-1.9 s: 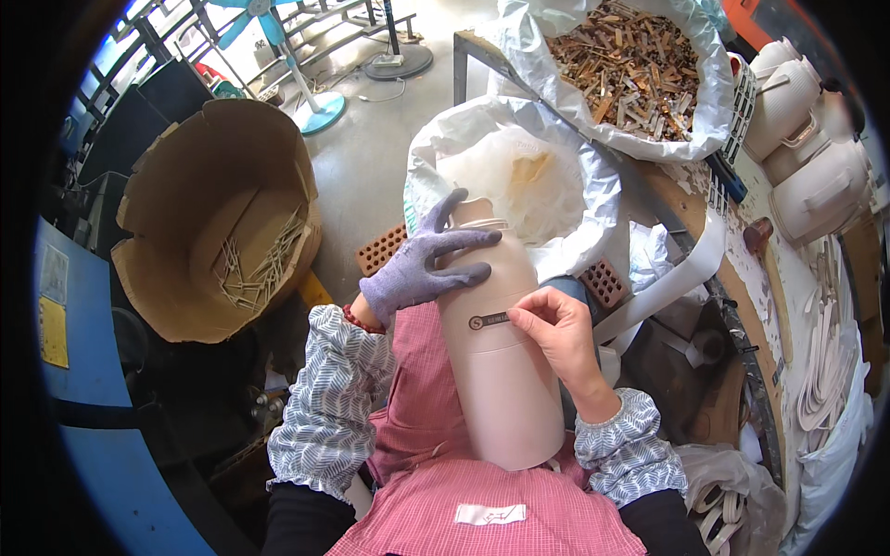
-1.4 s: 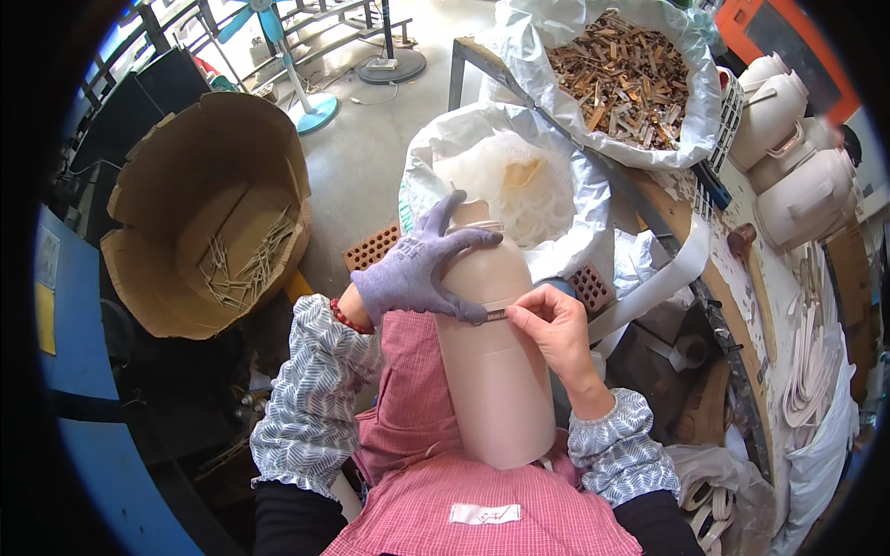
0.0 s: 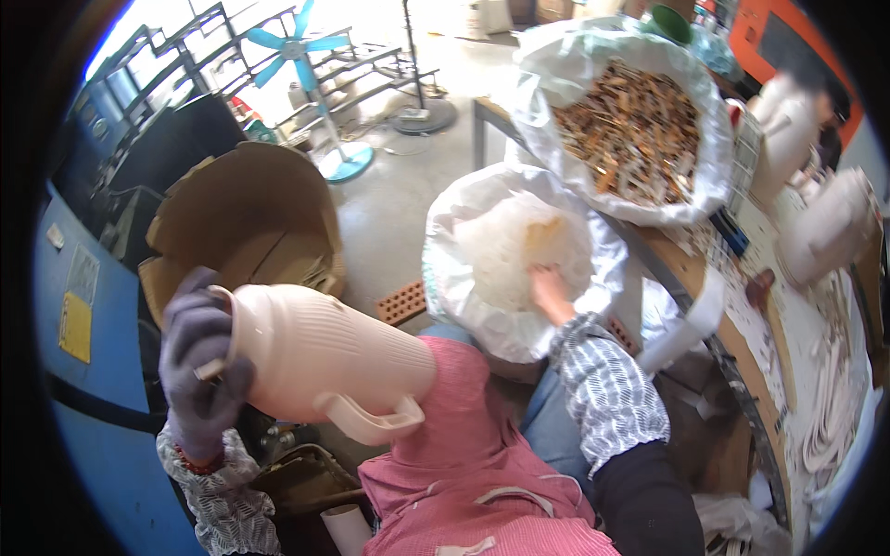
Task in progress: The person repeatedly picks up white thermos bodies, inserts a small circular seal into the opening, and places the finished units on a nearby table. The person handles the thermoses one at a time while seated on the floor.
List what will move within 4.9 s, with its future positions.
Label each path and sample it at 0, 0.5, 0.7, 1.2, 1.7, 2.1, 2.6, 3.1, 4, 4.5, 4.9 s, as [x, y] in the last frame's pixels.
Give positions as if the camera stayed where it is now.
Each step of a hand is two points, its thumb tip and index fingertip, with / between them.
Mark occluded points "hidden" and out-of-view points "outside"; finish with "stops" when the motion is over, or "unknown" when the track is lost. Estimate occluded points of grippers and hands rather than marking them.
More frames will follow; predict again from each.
pale pink thermos body: [327, 359] [273, 345] [214, 292] [549, 354] [553, 348] [537, 356] [555, 364] [460, 460] [513, 469] [509, 465] [520, 460]
translucent seal ring: hidden [548, 277] [583, 317] [605, 324] [635, 334] hidden hidden hidden hidden hidden hidden
small copper trim plate: hidden hidden hidden hidden hidden hidden hidden hidden [507, 384] [505, 402] [520, 399]
left hand: [244, 365]/[232, 346] [205, 303]/[192, 291] [221, 265]/[208, 248] [572, 364]/[599, 316] [609, 377]/[631, 291] [598, 389]/[630, 320] [585, 399]/[596, 334] [344, 429]/[327, 389] [497, 401]/[500, 375] [489, 418]/[498, 391] [510, 399]/[501, 400]
right hand: [527, 282]/[520, 277] [547, 293]/[553, 289] [580, 328]/[582, 334] outside [630, 350]/[624, 326] [600, 369]/[596, 361] [635, 362]/[622, 347] [594, 170]/[594, 167] [523, 391]/[517, 375] [531, 407]/[527, 397] [534, 390]/[527, 375]

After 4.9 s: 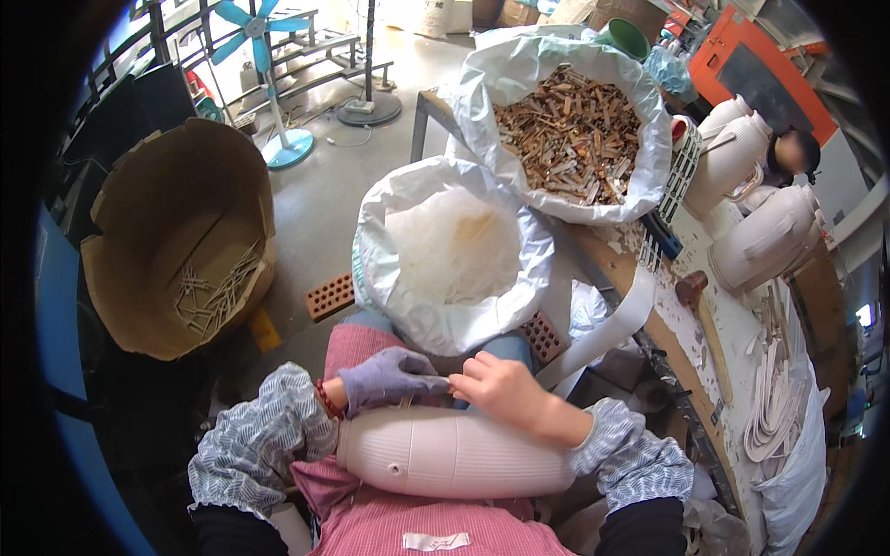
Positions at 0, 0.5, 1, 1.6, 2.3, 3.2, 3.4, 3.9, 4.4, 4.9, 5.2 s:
pale pink thermos body: [453, 450] [440, 419] [434, 444] [421, 439] [510, 452] [579, 347] [559, 324] [562, 360] [438, 332] [398, 353] [404, 371]
small copper trim plate: hidden hidden [450, 391] [415, 472] hidden [609, 282] [587, 261] [582, 286] [393, 244] [330, 286] hidden
pale pink threaded base ring: hidden hidden hidden hidden hidden hidden hidden outside [596, 352] [529, 336] [543, 384]
wooden-handled mallet: [709, 334] [709, 334] [709, 334] [709, 334] [709, 334] [677, 317] [717, 352] stops
left hand: [442, 387]/[432, 390] [418, 458]/[431, 426] [419, 410]/[434, 386] [394, 488]/[390, 449] [415, 432]/[427, 387] [513, 244]/[523, 227] [503, 224]/[497, 220] [479, 274]/[486, 272] [297, 315]/[307, 304] [274, 370]/[277, 360] [308, 381]/[303, 356]
right hand: [465, 379]/[459, 363] [527, 146]/[531, 144] [453, 403]/[444, 386] [436, 486]/[428, 473] [532, 453]/[529, 421] [653, 291]/[662, 283] [716, 372]/[730, 363] outside [628, 397]/[595, 348] [515, 385]/[533, 344] [511, 443]/[533, 409]

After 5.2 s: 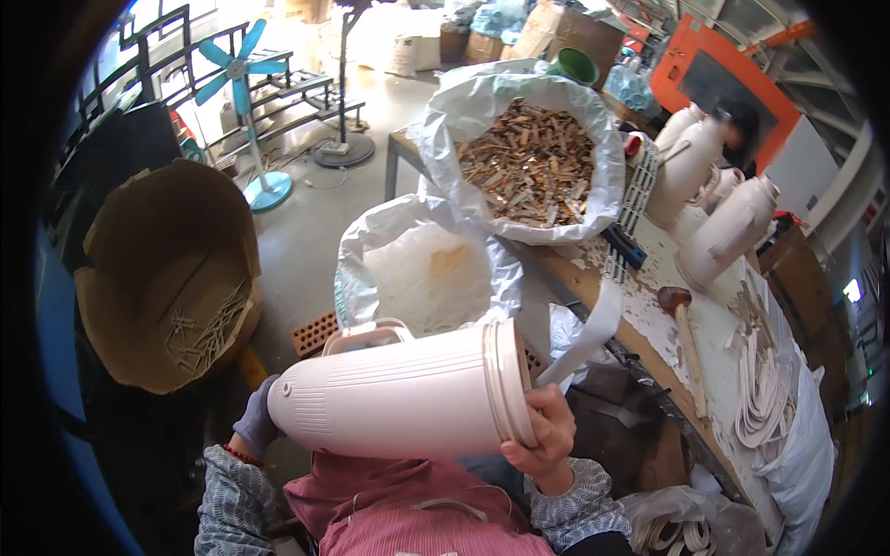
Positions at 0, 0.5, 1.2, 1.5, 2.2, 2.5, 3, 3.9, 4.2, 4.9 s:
pale pink thermos body: [389, 395] [352, 387] [401, 356] [364, 391] [392, 338] [403, 349] [421, 376] [414, 346] [404, 335] [462, 336]
black logo sticker: hidden hidden [334, 423] [315, 391] [280, 318] [298, 334] [406, 418] [316, 331] [307, 323] [358, 311]
pale pink threaded base ring: [510, 385] [489, 388] [552, 331] [493, 407] [569, 346] [568, 331] [538, 355] [568, 376] [514, 345] [540, 343]
left hand: [300, 409]/[294, 385] [300, 384]/[303, 371] [234, 375]/[241, 347] [287, 358]/[309, 357] [252, 302]/[274, 302] [271, 317]/[289, 316] [299, 374]/[289, 343] [261, 305]/[273, 296] [273, 297]/[289, 295] [345, 294]/[360, 283]
right hand: [488, 442]/[503, 408] [475, 469]/[480, 442] [555, 342]/[544, 327] [490, 481]/[490, 473] [597, 361]/[590, 325] [545, 378]/[574, 336] [555, 335]/[538, 326] [627, 330]/[596, 275] [669, 346]/[647, 284] [660, 352]/[658, 327]

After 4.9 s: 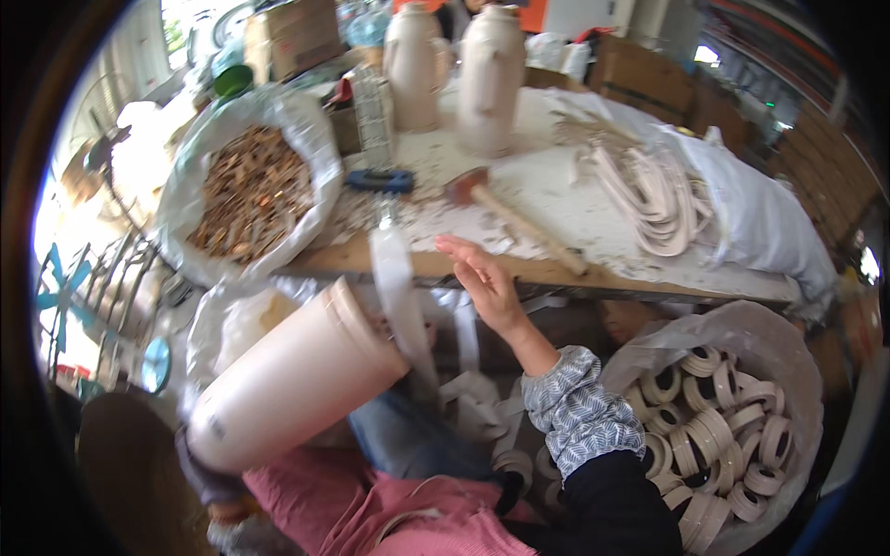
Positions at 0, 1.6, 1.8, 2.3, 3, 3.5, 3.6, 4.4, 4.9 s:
pale pink thermos body: [292, 382] [346, 516] [346, 516] [319, 517] [564, 98] [468, 80] stops
pale pink U-shaped carry handle: hidden [269, 388] [260, 420] [234, 428] [524, 84] hidden hidden hidden hidden
long white sticker backing strip: [392, 267] [392, 267] [392, 267] [392, 267] [392, 267] [392, 267] [392, 256] [463, 250] [418, 267]
blue and black block: [380, 181] [380, 181] [380, 181] [380, 181] [380, 181] [380, 181] [380, 181] [375, 195] [372, 204]
left hand: [196, 421]/[203, 403] [282, 489]/[286, 481] [299, 507]/[305, 501] [255, 504]/[266, 496] [252, 486]/[252, 474] [258, 493]/[256, 483] [267, 524]/[264, 516] outside outside
right hand: [464, 261]/[448, 236] [333, 441]/[320, 432] [343, 462]/[326, 450] [322, 430]/[304, 448] [617, 96]/[649, 82] [427, 157]/[421, 151] [398, 202]/[393, 198] [454, 189]/[451, 180] [387, 201]/[389, 167]

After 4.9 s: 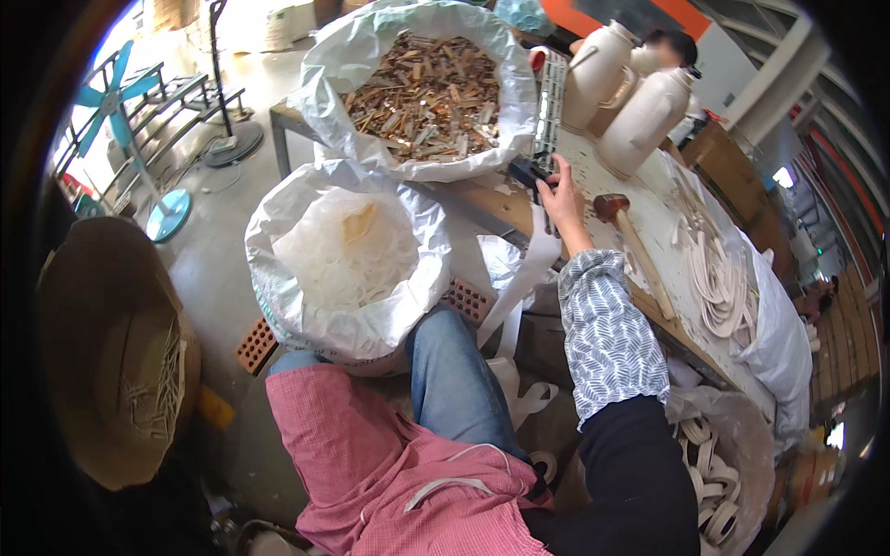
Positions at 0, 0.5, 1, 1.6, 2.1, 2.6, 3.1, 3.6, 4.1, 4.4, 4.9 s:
pale pink thermos body: [337, 538] [338, 409] [352, 398] [347, 397] [351, 399] [360, 408] [206, 458] [178, 445] [243, 330] [398, 322] [391, 324]
black logo sticker: hidden hidden hidden [338, 392] [340, 387] [351, 463] hidden hidden hidden hidden hidden
translucent seal ring: hidden hidden hidden hidden hidden hidden hidden hidden [482, 235] [534, 274] hidden
left hand: [273, 548]/[260, 543] [477, 527]/[494, 509] [283, 361]/[251, 307] [283, 369]/[281, 336] [330, 396]/[281, 325] [263, 397]/[233, 351] [127, 492]/[126, 478] [88, 440]/[82, 439] [258, 368]/[221, 335] [467, 323]/[455, 241] [470, 343]/[468, 259]
right hand: [541, 180]/[559, 154] [400, 421]/[367, 328] [419, 438]/[409, 394] [348, 376]/[355, 371] [355, 371]/[360, 370] [382, 332]/[383, 321] [307, 463]/[284, 447] [378, 263]/[376, 252] [482, 255]/[478, 260] [549, 273]/[526, 271] [462, 327]/[453, 323]

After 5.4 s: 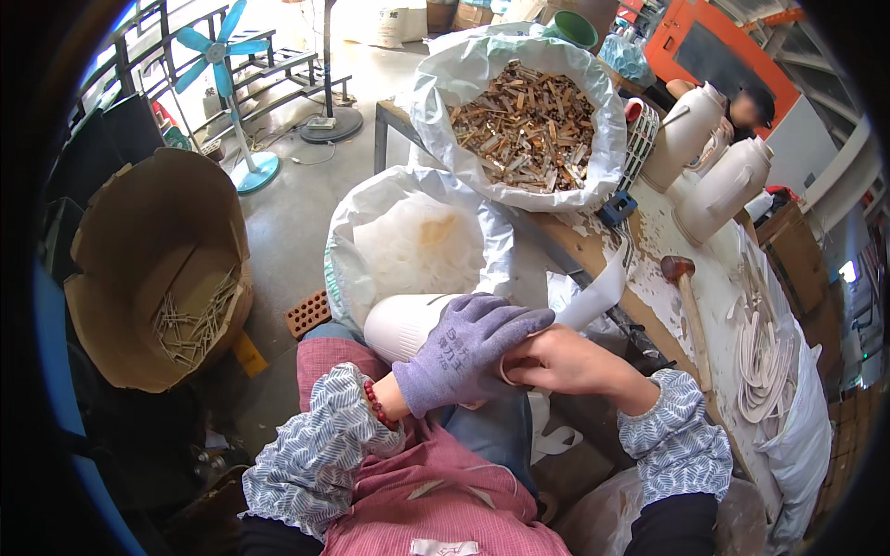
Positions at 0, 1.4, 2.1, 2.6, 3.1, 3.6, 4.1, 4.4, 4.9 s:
pale pink thermos body: [442, 341] [427, 453] [419, 460] [419, 456] [436, 448] [417, 407] [411, 421] [401, 421] [399, 423]
small copper trim plate: hidden [404, 362] [405, 393] [407, 392] hidden hidden hidden hidden hidden
small copper trim plate: hidden hidden hidden hidden hidden hidden hidden [407, 417] [404, 457]
left hand: [515, 376]/[547, 314] [388, 374]/[394, 347] [405, 398]/[415, 375] [395, 409]/[405, 387] [412, 412]/[408, 399] [383, 463]/[390, 435] [393, 384]/[397, 353] [388, 468]/[383, 415] [378, 478]/[386, 443]
right hand: [512, 378]/[504, 371] [421, 372]/[417, 361] [418, 393]/[412, 380] [431, 399]/[422, 387] [484, 194]/[485, 194] [522, 132]/[530, 125] [408, 364]/[396, 348] [423, 425]/[416, 411] [412, 473]/[404, 455]

